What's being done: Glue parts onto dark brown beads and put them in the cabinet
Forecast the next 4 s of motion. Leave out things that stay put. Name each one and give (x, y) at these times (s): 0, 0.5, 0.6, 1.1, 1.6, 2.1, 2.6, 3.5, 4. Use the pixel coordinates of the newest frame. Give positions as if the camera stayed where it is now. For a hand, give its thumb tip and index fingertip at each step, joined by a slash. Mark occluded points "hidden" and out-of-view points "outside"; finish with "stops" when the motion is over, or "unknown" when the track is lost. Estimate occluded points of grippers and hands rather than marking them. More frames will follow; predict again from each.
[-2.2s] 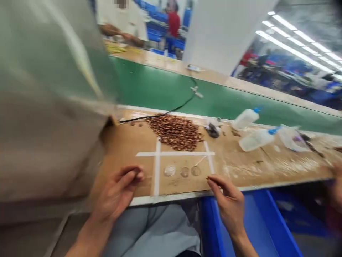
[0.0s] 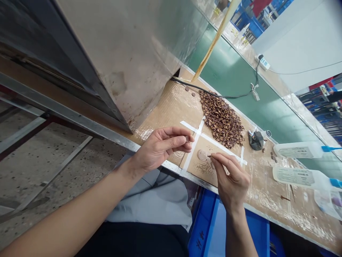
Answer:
dark brown oval bead: (192, 139) (191, 139) (191, 139) (190, 138) (194, 144) (196, 147) stops
small brown and gold part: (209, 156) (210, 151) (210, 151) (219, 151) (212, 150) (200, 146) stops
left hand: (188, 141)/(191, 138) (188, 140)/(192, 137) (188, 140)/(192, 137) (187, 138)/(189, 134) (192, 143)/(193, 141) (194, 145)/(192, 146) (193, 144)/(192, 144) (194, 143)/(193, 143) (197, 143)/(195, 144)
right hand: (216, 159)/(212, 158) (217, 154)/(212, 152) (216, 154)/(212, 152) (224, 155)/(223, 152) (219, 153)/(218, 150) (204, 147)/(203, 144) (203, 147)/(202, 144) (201, 148)/(202, 145) (201, 148)/(201, 145)

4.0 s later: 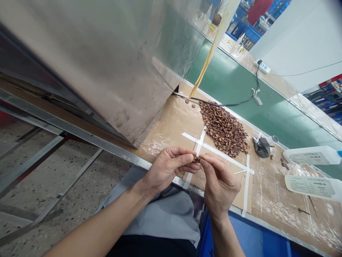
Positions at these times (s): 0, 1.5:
dark brown oval bead: (196, 160) (262, 195)
small brown and gold part: (199, 159) (262, 194)
right hand: (202, 161)/(202, 158) (270, 203)/(265, 199)

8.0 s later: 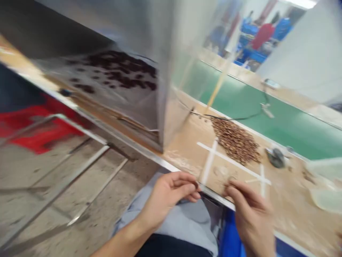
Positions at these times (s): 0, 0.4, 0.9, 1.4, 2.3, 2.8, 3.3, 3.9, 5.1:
dark brown oval bead: (199, 188) (212, 185) (212, 183) (215, 179) (209, 163) (209, 164) (210, 163) (210, 163) (212, 167)
small brown and gold part: (226, 186) (215, 184) (215, 184) (239, 175) (227, 170) (226, 170) (240, 170) (251, 169) (216, 167)
left hand: (203, 185)/(199, 182) (217, 186)/(212, 184) (215, 181)/(213, 185) (216, 180)/(217, 177) (211, 164)/(212, 161) (211, 164)/(211, 161) (211, 165)/(212, 162) (211, 164)/(212, 161) (211, 166)/(210, 165)
right hand: (230, 186)/(230, 181) (218, 186)/(217, 181) (217, 184)/(216, 179) (242, 177)/(243, 174) (232, 172)/(230, 169) (231, 173)/(230, 170) (245, 170)/(243, 169) (255, 171)/(258, 169) (220, 168)/(220, 165)

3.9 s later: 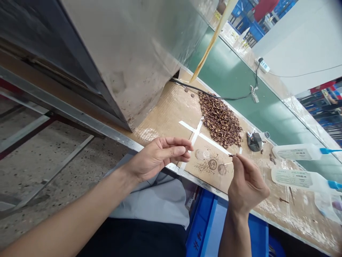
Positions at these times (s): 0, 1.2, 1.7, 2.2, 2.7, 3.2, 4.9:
dark brown oval bead: (188, 150) (190, 155) (189, 155) (190, 154) (192, 155) (216, 164) hidden
small brown and gold part: (231, 156) (195, 154) (194, 154) (194, 154) (194, 154) (218, 163) hidden
left hand: (189, 151)/(191, 146) (189, 155)/(187, 152) (188, 154)/(187, 152) (190, 153)/(189, 151) (194, 155)/(191, 153) (197, 153)/(195, 152) unknown
right hand: (235, 158)/(238, 155) (199, 155)/(200, 152) (198, 155)/(198, 153) (198, 155)/(197, 155) (199, 160)/(197, 157) (223, 168)/(223, 165) (221, 186)/(223, 187)

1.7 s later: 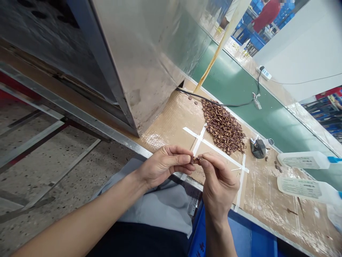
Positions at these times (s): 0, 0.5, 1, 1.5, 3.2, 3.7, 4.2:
dark brown oval bead: (193, 160) (194, 160) (196, 160) (219, 170) hidden hidden hidden
small brown and gold part: (198, 159) (198, 160) (198, 160) (222, 169) hidden hidden hidden
left hand: (193, 159)/(191, 157) (194, 159)/(193, 156) (198, 160)/(196, 159) (201, 159)/(199, 158) unknown
right hand: (202, 161)/(202, 158) (201, 161)/(201, 160) (203, 166)/(201, 163) (227, 174)/(227, 171) (226, 194)/(227, 194) (223, 191)/(225, 191) (248, 211)/(240, 213)

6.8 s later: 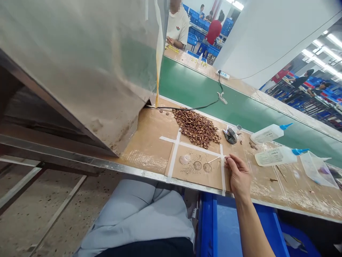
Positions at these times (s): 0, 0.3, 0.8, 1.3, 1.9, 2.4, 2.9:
dark brown oval bead: hidden hidden (158, 168) (172, 170) (174, 179) (169, 168) (167, 162)
small brown and gold part: hidden hidden (215, 164) (186, 172) (178, 178) (189, 168) (187, 159)
right hand: (230, 159)/(230, 155) (230, 161)/(230, 158) (218, 166)/(220, 163) (190, 177)/(190, 174) (180, 174)/(179, 175) (190, 167)/(192, 165) (191, 158)/(190, 157)

